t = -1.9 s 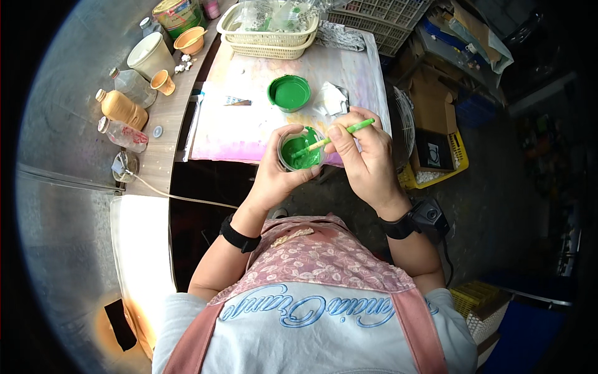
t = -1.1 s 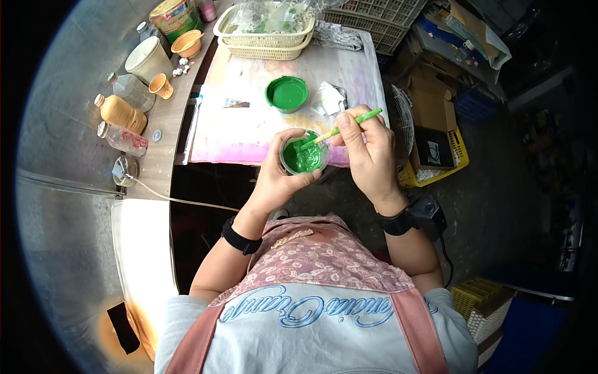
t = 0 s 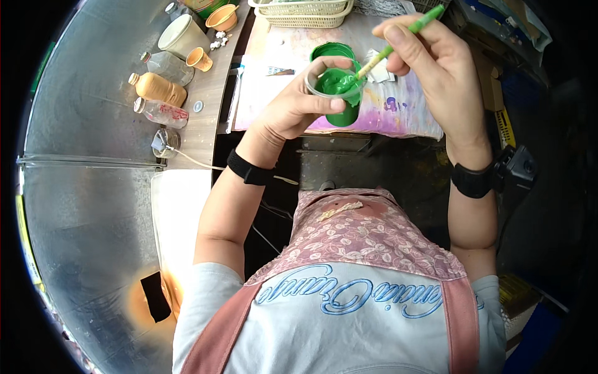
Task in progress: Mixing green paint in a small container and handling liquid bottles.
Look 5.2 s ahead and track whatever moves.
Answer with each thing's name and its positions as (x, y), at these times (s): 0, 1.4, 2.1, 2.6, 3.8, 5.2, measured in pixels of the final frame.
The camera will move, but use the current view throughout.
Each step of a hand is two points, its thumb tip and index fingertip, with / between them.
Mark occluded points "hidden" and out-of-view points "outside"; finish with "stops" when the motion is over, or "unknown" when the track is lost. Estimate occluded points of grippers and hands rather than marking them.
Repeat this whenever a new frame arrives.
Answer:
small clear cup of green paint: (335, 90) (356, 113) (356, 118) (351, 121) (251, 177) (198, 196)
green-handled paintbrush: (390, 50) (385, 81) (383, 94) (403, 96) (251, 154) (172, 179)
left hand: (343, 106)/(348, 64) (373, 137)/(356, 87) (373, 142)/(356, 95) (375, 147)/(350, 96) (268, 187)/(234, 169) (204, 196)/(183, 203)
right hand: (394, 31)/(382, 41) (387, 68)/(385, 76) (387, 77)/(383, 86) (416, 77)/(407, 88) (268, 169)/(250, 134) (205, 171)/(204, 174)

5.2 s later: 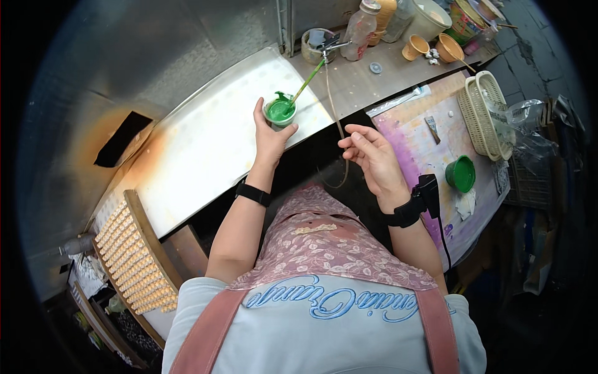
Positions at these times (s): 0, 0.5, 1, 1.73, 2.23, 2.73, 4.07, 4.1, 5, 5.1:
small clear cup of green paint: (280, 111) (287, 113) (287, 113) (287, 113) (287, 113) (287, 113) (289, 125) (291, 127) (333, 154) (339, 155)
green-handled paintbrush: (306, 83) (324, 93) (324, 93) (324, 93) (324, 93) (324, 93) (326, 110) (328, 115) (401, 179) (405, 171)
left hand: (295, 125)/(263, 100) (243, 101)/(249, 93) (303, 78)/(284, 57) (319, 89)/(309, 74) (325, 116)/(338, 114) (303, 106)/(305, 101) (309, 142)/(279, 100) (312, 146)/(281, 104) (354, 181)/(326, 121) (357, 181)/(331, 123)
right hand: (357, 133)/(346, 128) (296, 208)/(274, 170) (306, 218)/(282, 194) (307, 253)/(294, 224) (293, 241)/(286, 219) (281, 248)/(273, 217) (341, 92)/(335, 98) (342, 99)/(336, 105) (410, 160)/(405, 158) (409, 157)/(405, 154)

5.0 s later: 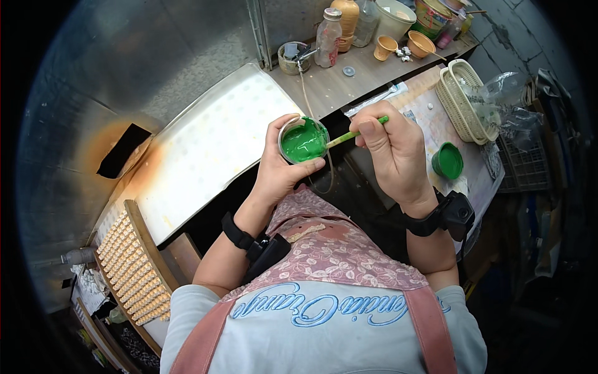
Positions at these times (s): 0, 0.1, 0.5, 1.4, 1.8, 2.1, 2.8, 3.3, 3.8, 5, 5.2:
green-handled paintbrush: (349, 136) (350, 128) (351, 127) (357, 118) (343, 105) (343, 110) (351, 113) (353, 128) (345, 118) (347, 133) (361, 123)
left hand: (326, 165)/(296, 115) (330, 164)/(301, 116) (330, 162)/(303, 116) (335, 164)/(310, 118) (331, 166)/(310, 122) (322, 157)/(298, 115) (329, 156)/(304, 115) (330, 156)/(307, 113) (330, 157)/(306, 112) (327, 159)/(304, 118) (329, 160)/(306, 119)
right hand: (357, 120)/(357, 124) (355, 118)/(356, 121) (358, 117)/(357, 119) (364, 106)/(365, 112) (345, 89)/(345, 93) (348, 99)/(344, 104) (353, 103)/(357, 109) (354, 114)/(352, 121) (355, 111)/(351, 116) (352, 119)/(351, 126) (364, 114)/(361, 121)

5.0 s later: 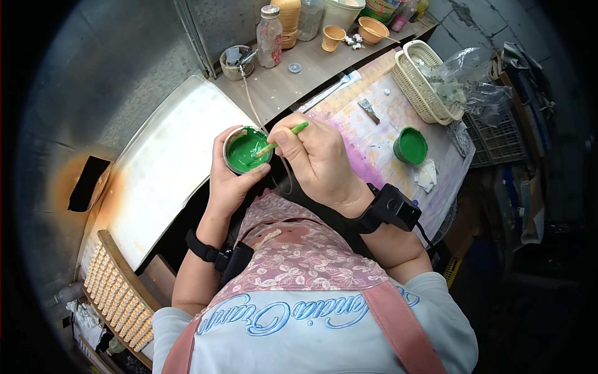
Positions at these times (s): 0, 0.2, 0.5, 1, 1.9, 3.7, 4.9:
green-handled paintbrush: (276, 143) (291, 128) (289, 127) (279, 139) (272, 137) (274, 113) (281, 119)
left hand: (269, 168)/(241, 128) (272, 169)/(244, 129) (275, 167)/(249, 128) (272, 162)/(244, 122) (263, 162)/(232, 120) stops
right hand: (277, 128)/(280, 134) (292, 119)/(292, 126) (293, 118)/(293, 126) (286, 123)/(283, 130) (275, 121)/(273, 127) (287, 95)/(290, 96) (327, 91)/(309, 101)

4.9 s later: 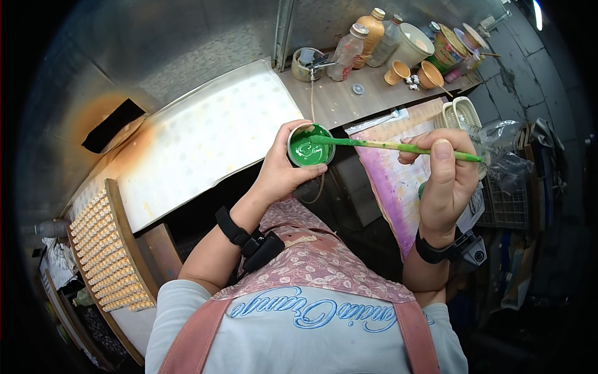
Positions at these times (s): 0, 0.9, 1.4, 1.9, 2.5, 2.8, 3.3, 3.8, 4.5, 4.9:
small clear cup of green paint: (310, 147) (356, 169) (420, 192) (433, 196) (435, 190) (424, 185) (421, 182) stops
green-handled paintbrush: (392, 147) (401, 189) (471, 227) (468, 221) (468, 215) (454, 212) (441, 213) (458, 213) (448, 212) (441, 214)
left hand: (326, 171)/(310, 123) (359, 192)/(364, 152) (420, 213)/(426, 178) (436, 213)/(436, 184) (437, 206)/(437, 178) (426, 200)/(428, 173) (423, 197)/(425, 170) stops
right hand: (439, 142)/(418, 142) (407, 187)/(403, 189) (486, 239)/(477, 233) (484, 235)/(478, 230) (482, 230)/(476, 226) (459, 217)/(454, 216) (453, 222)/(447, 218) (472, 227)/(465, 222) (456, 217)/(451, 217) (454, 222)/(448, 220)

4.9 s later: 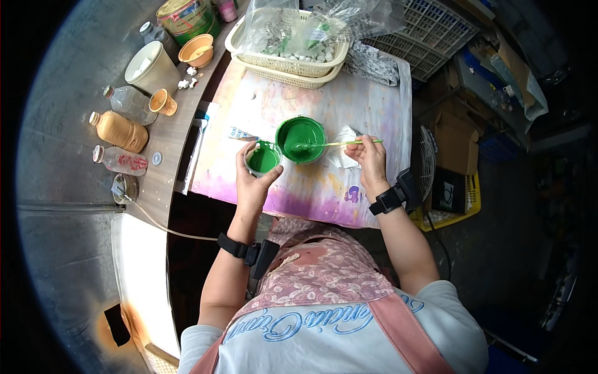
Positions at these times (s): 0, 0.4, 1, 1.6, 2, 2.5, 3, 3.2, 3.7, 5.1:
small clear cup of green paint: (263, 159) (270, 152) (274, 150) (278, 147) (284, 145) (280, 162) (243, 194) (229, 206) (197, 234) (167, 267)
green-handled paintbrush: (341, 143) (352, 130) (360, 121) (371, 108) (346, 124) (310, 148) (236, 196) (220, 224) (175, 250) (137, 285)
right hand: (366, 134)/(357, 139) (386, 123)/(374, 126) unknown

